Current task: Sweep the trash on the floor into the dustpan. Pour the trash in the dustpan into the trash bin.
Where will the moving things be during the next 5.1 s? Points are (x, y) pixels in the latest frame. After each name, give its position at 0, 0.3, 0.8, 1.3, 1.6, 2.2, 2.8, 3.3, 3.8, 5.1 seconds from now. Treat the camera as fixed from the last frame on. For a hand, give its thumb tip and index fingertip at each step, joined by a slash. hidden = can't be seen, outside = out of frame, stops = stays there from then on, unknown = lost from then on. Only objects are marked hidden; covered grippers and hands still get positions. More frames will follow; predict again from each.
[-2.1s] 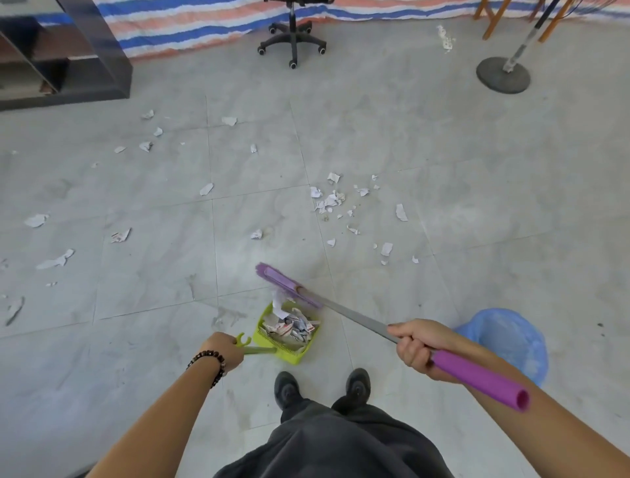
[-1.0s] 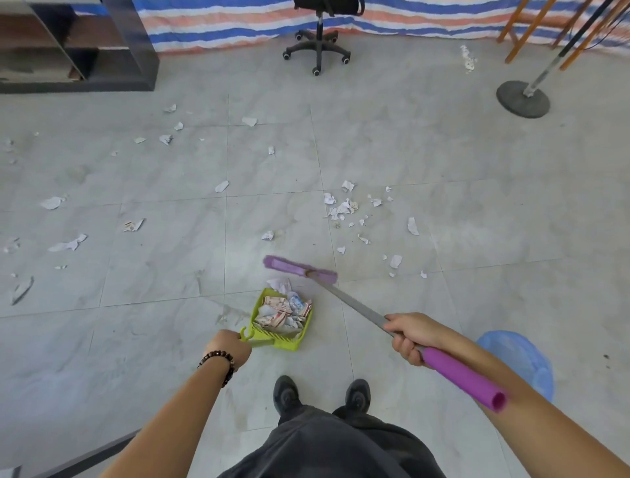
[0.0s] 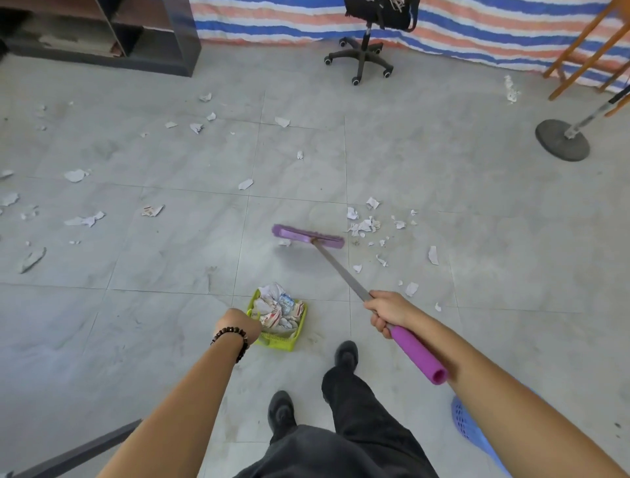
purple broom with metal handle: (351, 282) (334, 245) (350, 306) (351, 354) (399, 393) outside outside outside outside outside
lime green long-handled dustpan: (276, 322) (282, 297) (283, 295) (276, 327) (313, 325) (557, 418) outside outside outside outside
bunch of crumpled printed paper: (278, 311) (288, 280) (288, 280) (278, 323) (319, 325) (592, 435) outside outside outside outside
left hand: (247, 329)/(246, 331) (249, 329)/(252, 332) (248, 322)/(253, 325) (244, 347)/(247, 349) (277, 367)/(284, 367) (451, 446)/(467, 443) outside outside outside outside
right hand: (368, 308)/(359, 300) (344, 267)/(339, 271) (371, 330)/(370, 334) (363, 375)/(365, 381) (403, 411)/(416, 426) outside outside outside outside outside

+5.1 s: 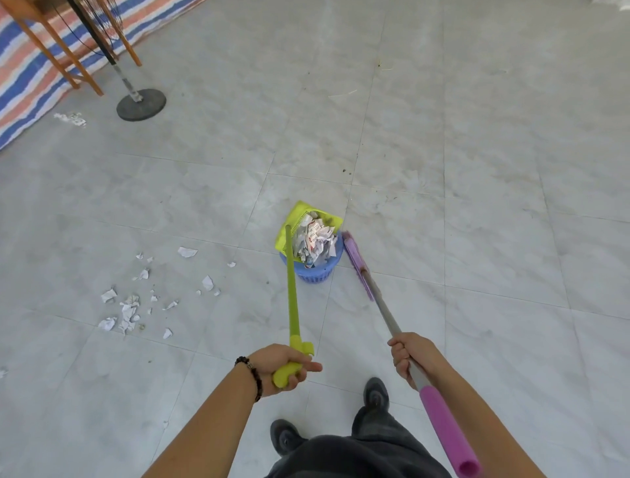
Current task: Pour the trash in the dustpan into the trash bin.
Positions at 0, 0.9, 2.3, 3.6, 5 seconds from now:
purple broom with metal handle: (390, 320) (383, 352) (383, 354) (404, 346) (372, 356)
lime green long-handled dustpan: (303, 237) (297, 216) (315, 237) (294, 230) (261, 230)
bunch of crumpled printed paper: (316, 239) (315, 251) (315, 258) stops
left hand: (310, 361)/(309, 357) (295, 374)/(296, 367) (295, 399)/(297, 390) (325, 334)/(324, 329) (292, 350)/(295, 345)
right hand: (390, 349)/(400, 344) (386, 367)/(386, 360) (386, 363)/(383, 358) (404, 364)/(407, 364) (386, 399)/(381, 393)

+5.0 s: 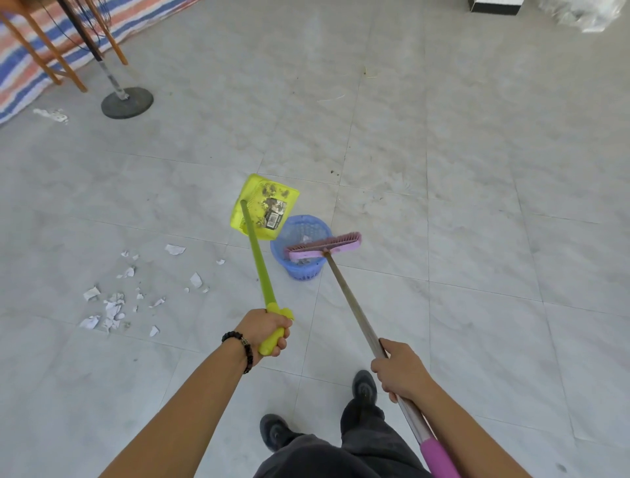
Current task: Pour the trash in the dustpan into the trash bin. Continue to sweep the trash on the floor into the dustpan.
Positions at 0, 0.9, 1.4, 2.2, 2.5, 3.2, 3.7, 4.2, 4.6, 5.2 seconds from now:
purple broom with metal handle: (366, 328) (332, 266) (256, 261) (130, 195) (91, 211) (172, 223) (102, 278) (98, 323) (124, 277) (129, 213)
lime green long-handled dustpan: (262, 210) (211, 222) (156, 277) (105, 253) (107, 252) (108, 266) (115, 290) (115, 331) (114, 348) (96, 272)
pile of small white paper scraps: (112, 310) (112, 310) (112, 310) (112, 310) (112, 310) (134, 292) stops
left hand: (290, 324)/(293, 319) (268, 277)/(265, 277) (195, 300)/(192, 304) (120, 265)/(123, 272) (125, 275)/(126, 279) (128, 293)/(117, 290) (131, 328)/(125, 330) (151, 364)/(144, 367) (146, 379)/(133, 381) (110, 314)/(101, 313)
right hand: (379, 366)/(375, 361) (348, 291)/(340, 289) (280, 275)/(275, 274) (147, 202)/(147, 201) (112, 209)/(111, 213) (197, 215)/(210, 216) (136, 256)/(136, 258) (129, 282)/(128, 287) (132, 244)/(135, 250) (161, 187)/(168, 192)

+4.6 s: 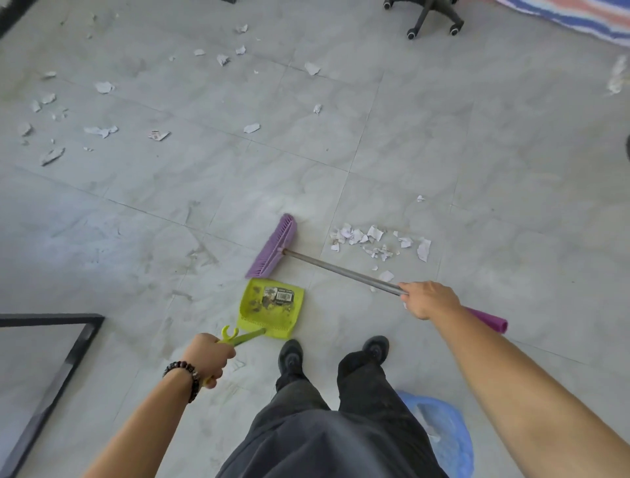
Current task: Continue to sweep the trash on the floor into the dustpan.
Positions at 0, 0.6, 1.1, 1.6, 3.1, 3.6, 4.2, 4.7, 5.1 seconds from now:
purple broom with metal handle: (364, 279) (455, 275) (464, 261) (466, 330) (462, 299) (430, 351) (458, 349) (404, 358) (398, 381)
lime green long-handled dustpan: (269, 310) (364, 267) (391, 280) (371, 285) (366, 294) (364, 299) (342, 312) (331, 313) (312, 327)
pile of small white paper scraps: (366, 239) (366, 239) (366, 239) (393, 262) (350, 286) (353, 287) (333, 302) (329, 303) (319, 307)
left hand: (225, 361)/(222, 352) (308, 299)/(309, 291) (327, 309)/(327, 310) (321, 290)/(316, 290) (311, 279)/(315, 284) (316, 282)/(320, 288) (299, 290)/(302, 296) (283, 295)/(289, 297) (253, 303)/(259, 308)
right hand: (405, 292)/(400, 285) (501, 326)/(493, 326) (466, 300)/(461, 290) (482, 379)/(478, 381) (457, 343)/(454, 333) (433, 411)/(428, 399) (459, 391)/(455, 379) (387, 395)/(383, 392) (375, 415)/(381, 419)

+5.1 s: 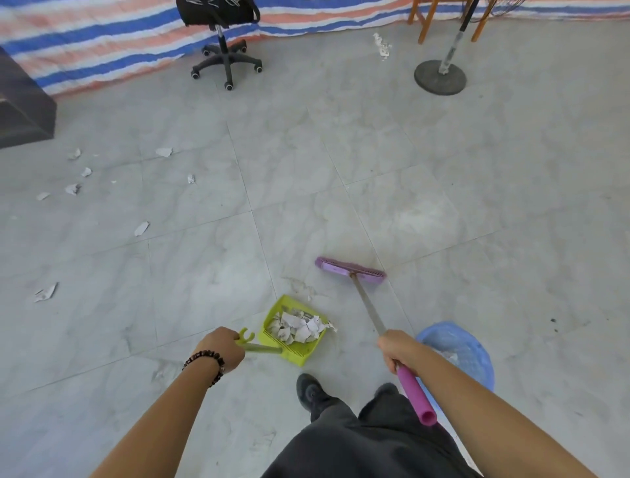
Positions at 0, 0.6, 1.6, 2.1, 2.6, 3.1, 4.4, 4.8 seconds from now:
purple broom with metal handle: (376, 319) (383, 426) outside outside outside outside outside outside
lime green long-handled dustpan: (292, 333) (295, 397) outside outside outside outside outside outside
pile of small white paper scraps: (298, 327) (293, 371) (262, 459) (247, 435) (244, 431) (233, 434) (412, 389) (455, 387)
left hand: (232, 351)/(240, 351) (281, 417)/(282, 414) outside outside outside outside outside outside
right hand: (380, 357)/(383, 354) (406, 452)/(409, 460) outside outside outside outside outside outside

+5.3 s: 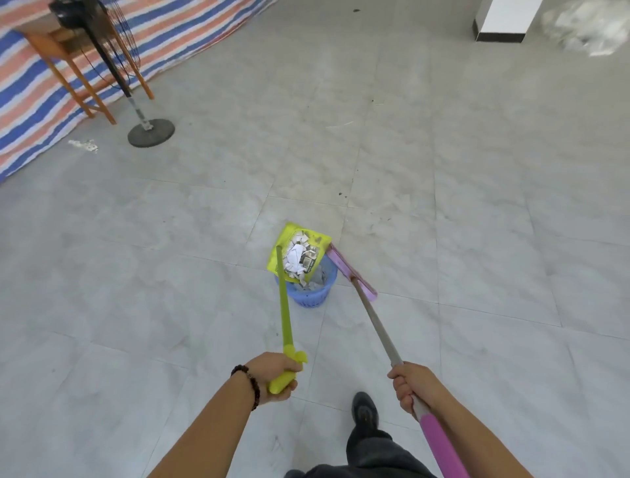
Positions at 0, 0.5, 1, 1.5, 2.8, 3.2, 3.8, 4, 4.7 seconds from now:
purple broom with metal handle: (385, 340) (388, 349) (389, 364) (393, 389) (412, 363) (396, 369) (264, 446) (234, 454) outside
lime green long-handled dustpan: (296, 255) (290, 249) (291, 264) (285, 274) (301, 260) (254, 251) outside outside outside
pile of small white paper scraps: (298, 255) (294, 252) (298, 280) (311, 280) stops
left hand: (301, 372)/(302, 370) (282, 406)/(292, 394) (272, 406)/(278, 396) (257, 414)/(262, 406) (307, 362)/(306, 353) (266, 361)/(267, 354) outside outside outside
right hand: (391, 380)/(398, 374) (390, 382)/(404, 380) (391, 397)/(403, 394) (398, 427)/(409, 425) (439, 415)/(425, 404) (419, 405)/(409, 399) (288, 461)/(283, 461) (260, 467)/(252, 469) outside

